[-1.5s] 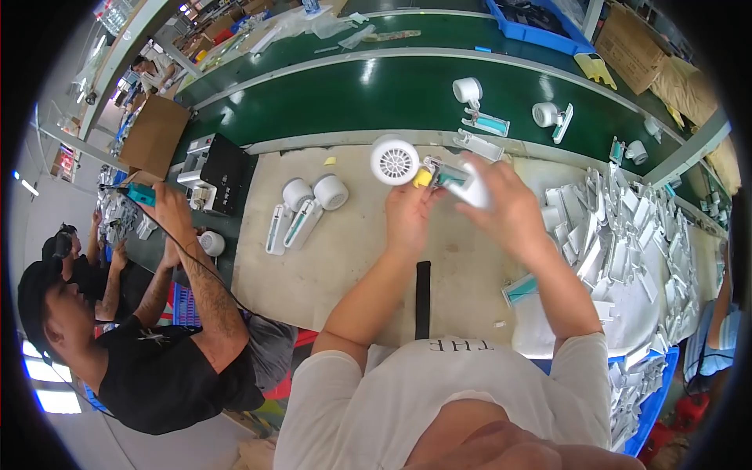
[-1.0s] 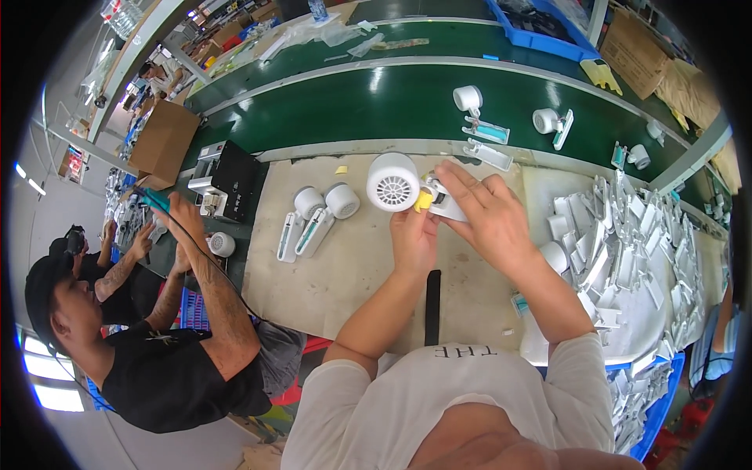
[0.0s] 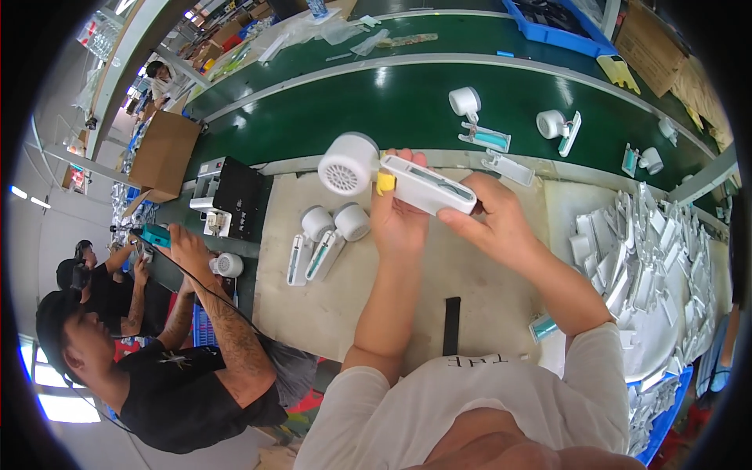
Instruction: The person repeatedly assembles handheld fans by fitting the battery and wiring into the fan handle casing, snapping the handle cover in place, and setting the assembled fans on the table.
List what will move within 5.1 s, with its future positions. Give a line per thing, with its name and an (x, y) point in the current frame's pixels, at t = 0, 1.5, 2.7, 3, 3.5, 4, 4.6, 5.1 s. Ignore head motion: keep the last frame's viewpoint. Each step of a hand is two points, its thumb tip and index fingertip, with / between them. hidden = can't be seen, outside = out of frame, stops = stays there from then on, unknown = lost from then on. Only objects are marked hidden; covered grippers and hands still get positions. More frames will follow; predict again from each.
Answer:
white handheld fan: (390, 177) (393, 198) (429, 176) (440, 185) (422, 203) (418, 186) (307, 242) (304, 247)
white handheld fan: (475, 121) (475, 121) (475, 121) (475, 121) (475, 121) (475, 121) (391, 120) (436, 190)
white plastic handle cover: (428, 193) (444, 211) (490, 211) (471, 210) (466, 217) (442, 227) (339, 254) (297, 265)
left hand: (382, 174)/(389, 153) (388, 207)/(395, 169) (429, 176)/(437, 165) (442, 185)/(442, 164) (437, 206)/(428, 175) (430, 200)/(433, 177) (314, 260)/(304, 243) (399, 194)/(435, 180)
right hand: (443, 219)/(461, 206) (460, 238)/(469, 191) (495, 222)/(494, 170) (485, 219)/(476, 169) (480, 217)/(490, 162) (466, 253)/(482, 239) (409, 146)/(418, 132) (450, 227)/(446, 168)

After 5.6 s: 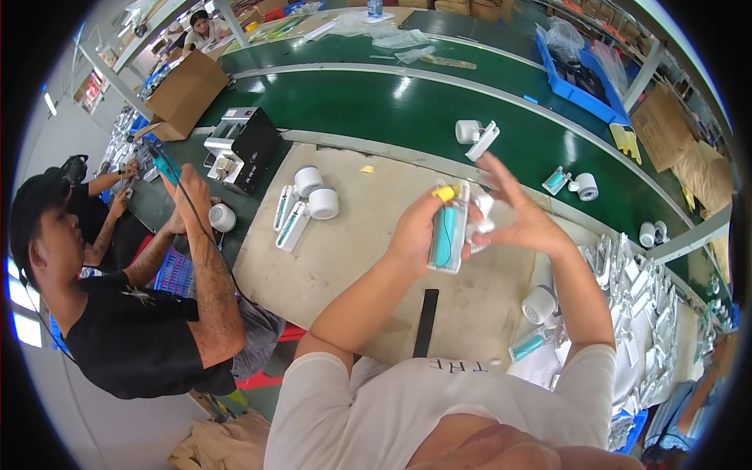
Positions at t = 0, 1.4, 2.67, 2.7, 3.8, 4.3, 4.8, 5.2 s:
white handheld fan: (458, 223) (501, 277) (460, 200) (458, 198) (446, 192) (445, 199) (411, 182) (358, 213)
white plastic handle cover: hidden hidden (482, 254) (482, 254) (516, 193) (466, 207) (457, 204) (377, 223)
left hand: (433, 186)/(458, 189) (466, 298)/(465, 290) (455, 202)/(467, 193) (454, 200)/(466, 192) (446, 194)/(455, 183) (449, 204)/(452, 188) (422, 183)/(422, 156) (360, 227)/(356, 210)
right hand: (485, 239)/(487, 157) (505, 288)/(501, 249) (517, 243)/(518, 223) (512, 243)/(514, 223) (500, 205)/(508, 184) (462, 226)/(470, 173) (469, 218)/(485, 223) (424, 172)/(411, 160)

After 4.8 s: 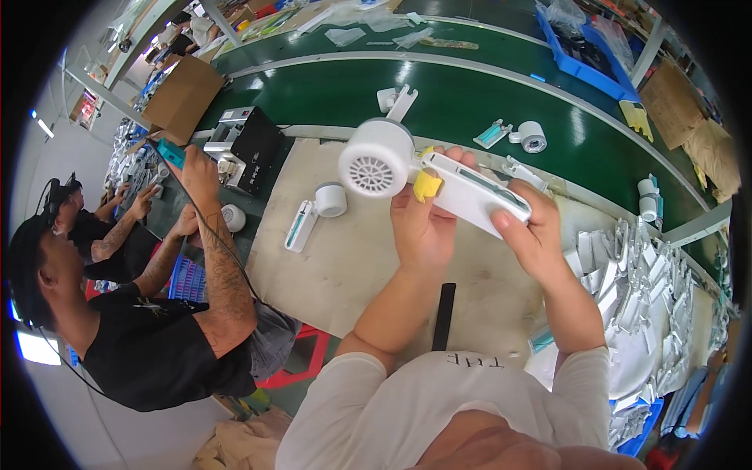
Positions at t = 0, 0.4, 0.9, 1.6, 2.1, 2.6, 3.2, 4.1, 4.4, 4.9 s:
white handheld fan: (423, 179) (369, 208) (338, 215) stops
white handheld fan: (396, 102) (396, 102) (400, 115) (519, 265) (531, 255) (519, 269) (510, 238) (463, 182) (462, 183) (432, 186)
white plastic handle cover: (474, 201) (387, 220) (329, 235) stops
white plastic handle cover: hidden hidden hidden hidden hidden hidden (612, 267) (529, 217) (494, 201) (475, 204)
left hand: (435, 179)/(433, 149) (372, 222)/(368, 206) (373, 180)/(397, 182) (512, 227)/(536, 236) (512, 256)/(516, 250) (499, 286)/(495, 266) (501, 238)/(513, 233) (454, 186)/(465, 172) (459, 189)/(459, 170) (442, 189)/(441, 166)
right hand: (487, 215)/(504, 218) (436, 161)/(421, 149) (406, 132)/(403, 115) (523, 281)/(530, 216) (578, 248)/(569, 238) (541, 278)/(526, 239) (601, 274)/(617, 252) (527, 236)/(536, 199) (505, 224)/(503, 177) (499, 214)/(514, 178)

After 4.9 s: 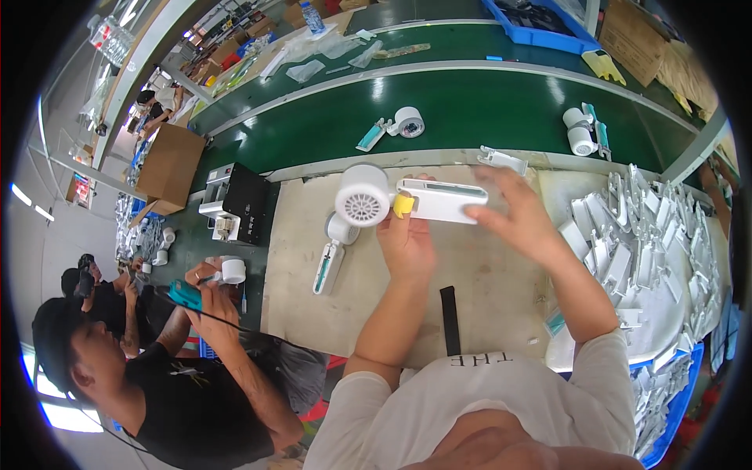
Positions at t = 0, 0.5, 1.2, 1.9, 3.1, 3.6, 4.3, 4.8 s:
white handheld fan: (399, 199) (380, 211) (342, 250) stops
white handheld fan: (391, 128) (391, 128) (380, 148) (491, 244) (540, 276) (533, 225) (477, 212) (443, 204)
white plastic handle cover: (444, 204) (401, 233) (334, 270) stops
white plastic handle cover: hidden hidden hidden hidden hidden (671, 241) (484, 211) (462, 242)
left hand: (411, 198)/(406, 177) (392, 219)/(388, 204) (353, 192)/(346, 171) (468, 201)/(497, 203) (498, 290)/(495, 284) (515, 226)/(526, 215) (469, 212)/(466, 193) (418, 219)/(429, 179)
right hand: (473, 207)/(480, 167) (433, 251)/(428, 233) (447, 134)/(410, 132) (531, 266)/(523, 179) (550, 286)/(541, 249) (659, 249)/(661, 251) (491, 231)/(492, 182) (495, 261)/(523, 241)

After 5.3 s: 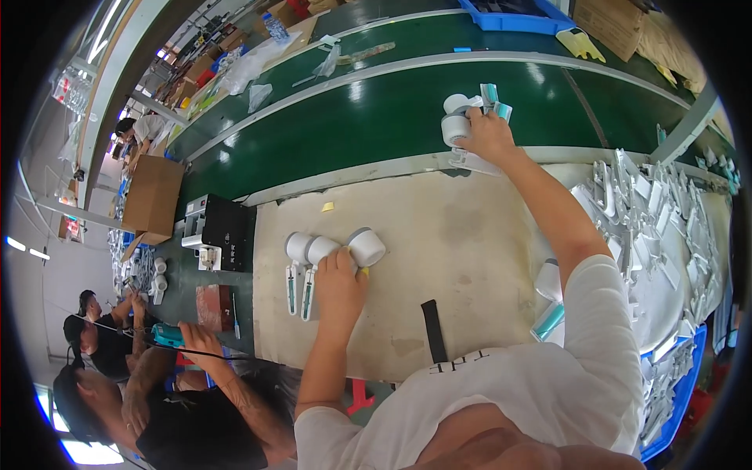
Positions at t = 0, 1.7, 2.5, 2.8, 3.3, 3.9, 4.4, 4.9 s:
white handheld fan: (474, 126) (499, 273) (545, 300) (527, 283) (465, 241) (391, 221) (409, 227) (424, 226)
white plastic handle cover: hidden hidden hidden (643, 242) (544, 215) (493, 187) (467, 202) (467, 184)
left hand: (355, 273)/(347, 255) (480, 279)/(474, 258) (486, 308)/(481, 290) (481, 275)/(490, 266) (460, 236)/(472, 217) (398, 217)/(398, 193) (416, 223)/(419, 195) (433, 226)/(430, 198)
right hand: (461, 142)/(472, 116) (541, 251)/(535, 239) (521, 309)/(503, 258) (636, 246)/(640, 226) (561, 205)/(570, 199) (486, 210)/(479, 163) (460, 223)/(463, 182) (457, 209)/(464, 163)

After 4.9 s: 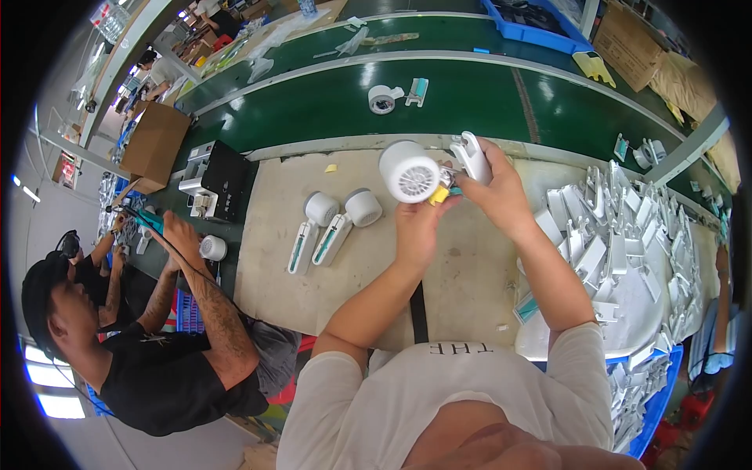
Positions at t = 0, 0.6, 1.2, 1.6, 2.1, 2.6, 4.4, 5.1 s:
white handheld fan: (432, 179) (413, 177) (355, 163) (331, 164) (318, 185) (364, 243) (278, 217) (278, 217)
white handheld fan: (398, 95) (398, 95) (398, 95) (398, 95) (398, 95) (398, 95) (470, 219) (489, 217)
white plastic handle cover: (472, 159) (442, 188) (408, 187) (388, 181) (380, 203) hidden (271, 235) (271, 235)
left hand: (436, 191)/(437, 167) (415, 184)/(411, 166) (378, 168)/(379, 148) (344, 174)/(346, 151) (325, 206)/(325, 173) (370, 252)/(369, 235) (451, 187)/(474, 184) (476, 232)/(473, 217)
right hand: (460, 179)/(472, 140) (444, 197)/(439, 148) (423, 218)/(434, 203) (405, 195)/(422, 187) (406, 208)/(405, 196) (447, 202)/(447, 194) (508, 228)/(511, 175) (535, 229)/(525, 187)

